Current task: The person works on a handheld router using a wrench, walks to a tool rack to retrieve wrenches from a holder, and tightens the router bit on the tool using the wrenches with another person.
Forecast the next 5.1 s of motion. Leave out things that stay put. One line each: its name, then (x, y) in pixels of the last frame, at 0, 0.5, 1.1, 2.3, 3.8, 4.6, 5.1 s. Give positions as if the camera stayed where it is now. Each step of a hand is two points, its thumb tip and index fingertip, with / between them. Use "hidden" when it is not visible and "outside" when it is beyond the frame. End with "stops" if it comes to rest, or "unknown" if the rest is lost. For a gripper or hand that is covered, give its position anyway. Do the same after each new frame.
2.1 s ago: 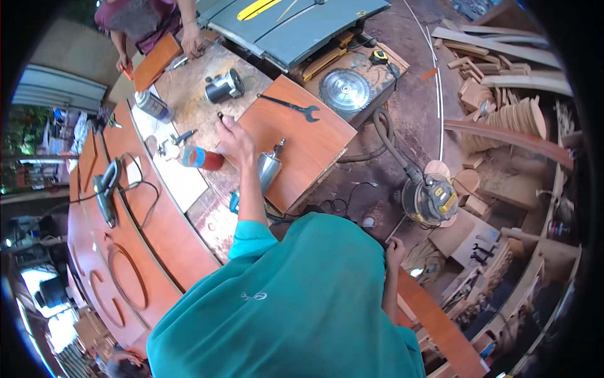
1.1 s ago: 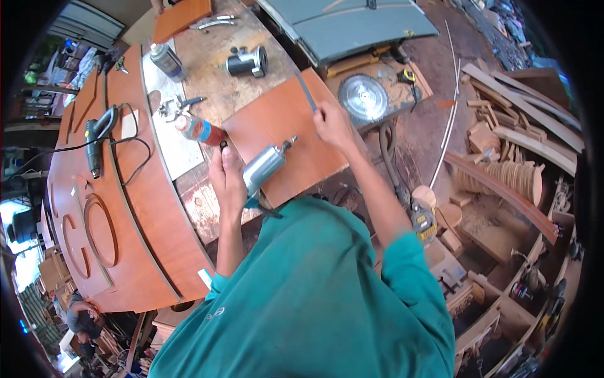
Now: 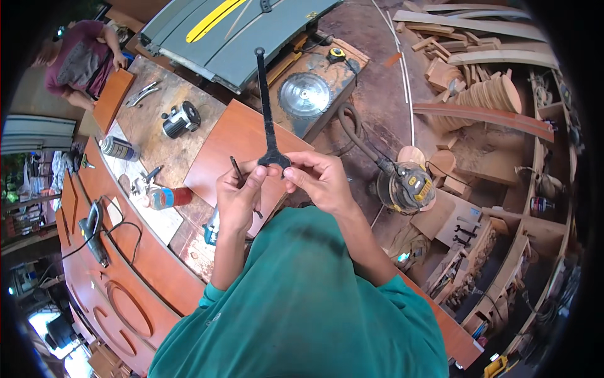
long black open-end wrench: (267, 113) (297, 132) (444, 202) (458, 241) (458, 243) (461, 241) (467, 240)
small black wrench: (242, 180) (250, 171) (298, 197) (456, 231) (448, 236) (446, 234) (455, 230)
left hand: (259, 165)/(267, 165) (275, 166)/(274, 163) (321, 194)/(309, 208) (457, 232)/(458, 230) (449, 241)/(450, 239) (444, 233)/(450, 233) (454, 233)/(458, 230)
right hand: (288, 169)/(282, 157) (301, 173)/(299, 164) (406, 226)/(406, 219) (438, 238)/(437, 237) (438, 253)/(435, 255) (442, 249)/(440, 249) (437, 250)/(438, 250)

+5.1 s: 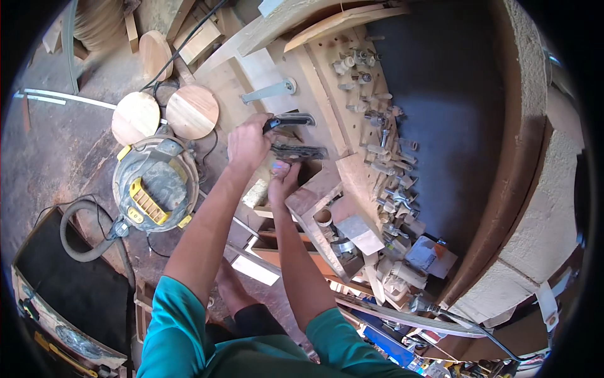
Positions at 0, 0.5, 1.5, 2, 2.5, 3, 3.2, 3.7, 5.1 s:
small black wrench: (270, 125) (238, 162) (186, 362) (208, 371) (247, 370) (285, 370) (290, 374) (288, 376) outside
left hand: (275, 129)/(274, 114) (229, 164)/(234, 140) (193, 364)/(190, 362) (190, 369)/(190, 366) (234, 372)/(233, 367) (279, 369)/(278, 362) (287, 368)/(285, 361) (287, 373)/(285, 370) (233, 377)/(232, 371)
right hand: (292, 162)/(292, 156) (287, 158)/(290, 154) (185, 358)/(189, 356) (230, 375)/(229, 369) (259, 374)/(256, 366) (285, 374)/(282, 367) (295, 374)/(288, 368) outside/(292, 375) outside

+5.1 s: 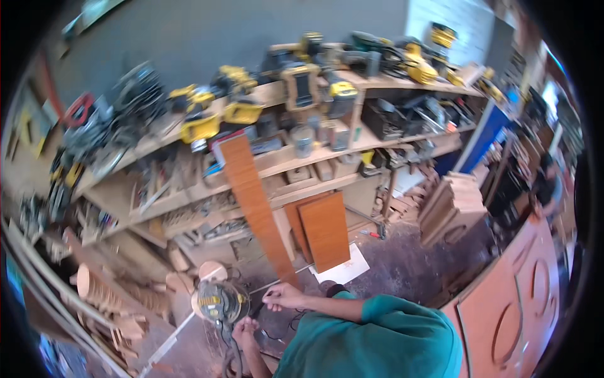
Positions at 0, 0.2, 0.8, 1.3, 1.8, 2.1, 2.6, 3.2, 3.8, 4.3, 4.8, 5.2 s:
small black wrench: (259, 308) (271, 301) (303, 301) (322, 315) (328, 328) (320, 337) (306, 342) (307, 337) (312, 285) (367, 214) (369, 242) (358, 256)
left hand: (247, 317)/(248, 316) (266, 325)/(268, 325) outside outside outside outside outside outside outside (329, 205)/(329, 199) (360, 244)/(358, 238) (355, 257)/(354, 255)
right hand: (264, 297)/(264, 299) (260, 285)/(268, 291) (290, 302)/(297, 304) (312, 323)/(319, 321) (313, 334)/(320, 334) (313, 341)/(320, 339) (305, 347)/(310, 344) (307, 342)/(312, 339) (315, 285)/(319, 287) (363, 214)/(362, 218) (366, 235)/(369, 242) (359, 260)/(358, 264)

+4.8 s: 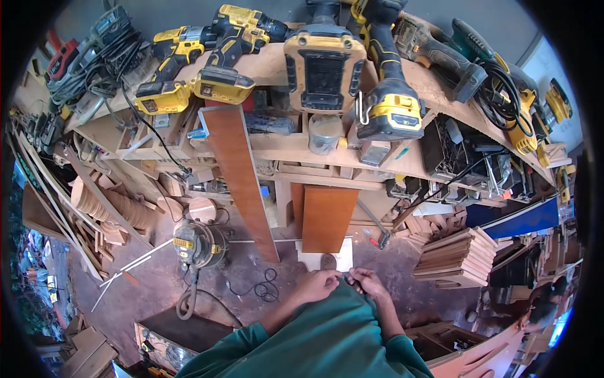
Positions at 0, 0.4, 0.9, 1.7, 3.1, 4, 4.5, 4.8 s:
small black wrench: (351, 278) (332, 286) (341, 288) (366, 278) (448, 274) (487, 257) (500, 258) (500, 263)
left hand: (338, 280)/(340, 271) (327, 285)/(328, 282) (301, 142)/(302, 127) (257, 114)/(255, 105) (445, 267)/(445, 267) (492, 247)/(492, 249) (516, 186)/(522, 174) (514, 179)/(517, 176)
right hand: (353, 269)/(351, 277) (330, 290)/(328, 292) (338, 289)/(336, 289) (362, 278)/(360, 277) (453, 278)/(451, 276) (486, 266)/(481, 263) (502, 264)/(496, 265) (502, 268)/(496, 269)

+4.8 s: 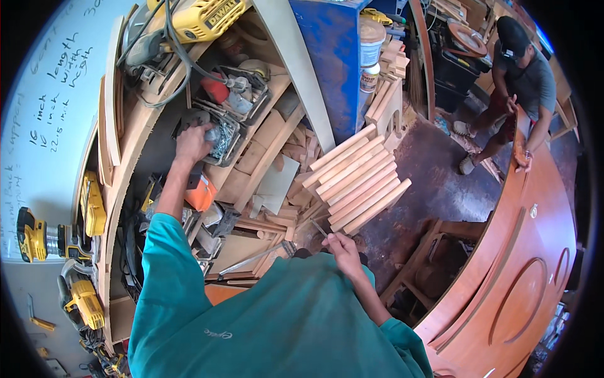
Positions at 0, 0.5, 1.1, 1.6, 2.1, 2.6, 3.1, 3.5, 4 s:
small black wrench: (321, 231) (344, 232) (321, 216) (310, 242) (304, 242) (312, 242) (316, 243) (278, 234) (189, 321)
dark flat open-end wrench: hidden hidden hidden hidden hidden hidden hidden (207, 252) (173, 341)
left hand: (208, 140)/(211, 123) (186, 125)/(187, 115) (199, 207)/(194, 203) (181, 229)/(177, 227) (157, 213)/(157, 221) (159, 213)/(154, 221) (140, 214)/(147, 212) (180, 243)/(181, 240) (160, 345)/(153, 337)
right hand: (330, 233)/(325, 243) (347, 229)/(340, 239) (328, 215)/(325, 226) (308, 235)/(309, 246) (306, 236)/(305, 248) (310, 238)/(310, 249) (314, 237)/(313, 248) (283, 239)/(291, 251) (198, 336)/(202, 331)

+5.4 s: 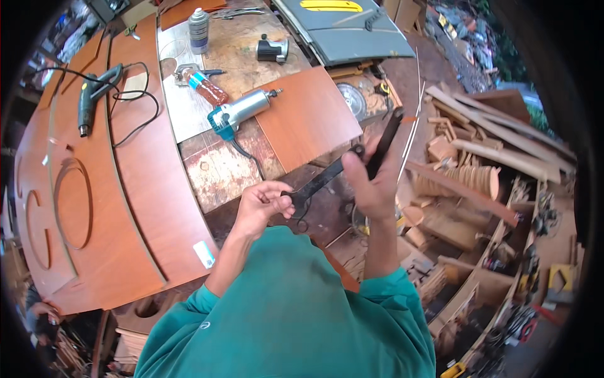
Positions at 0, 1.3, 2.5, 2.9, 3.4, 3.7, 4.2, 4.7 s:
small black wrench: (384, 144) (242, 62) (254, 64) (258, 76) (260, 77) (252, 78) (257, 82) (252, 94)
dark flat open-end wrench: (321, 180) (261, 81) (309, 120) (308, 123) (308, 123) (308, 123) (313, 122) (318, 114)
left hand: (289, 193)/(289, 184) (255, 71)/(251, 68) (307, 131)/(299, 126) (262, 67)/(258, 57) (252, 62)/(249, 58) (238, 60)/(239, 62) (239, 53)/(246, 59) (239, 65)/(241, 67)
right hand: (351, 145)/(368, 147) (249, 37)/(255, 48) (254, 64)/(248, 68) (261, 76)/(253, 84) (256, 67)/(249, 68) (305, 95)/(311, 100) (311, 123)/(322, 120) (311, 114)/(319, 110)

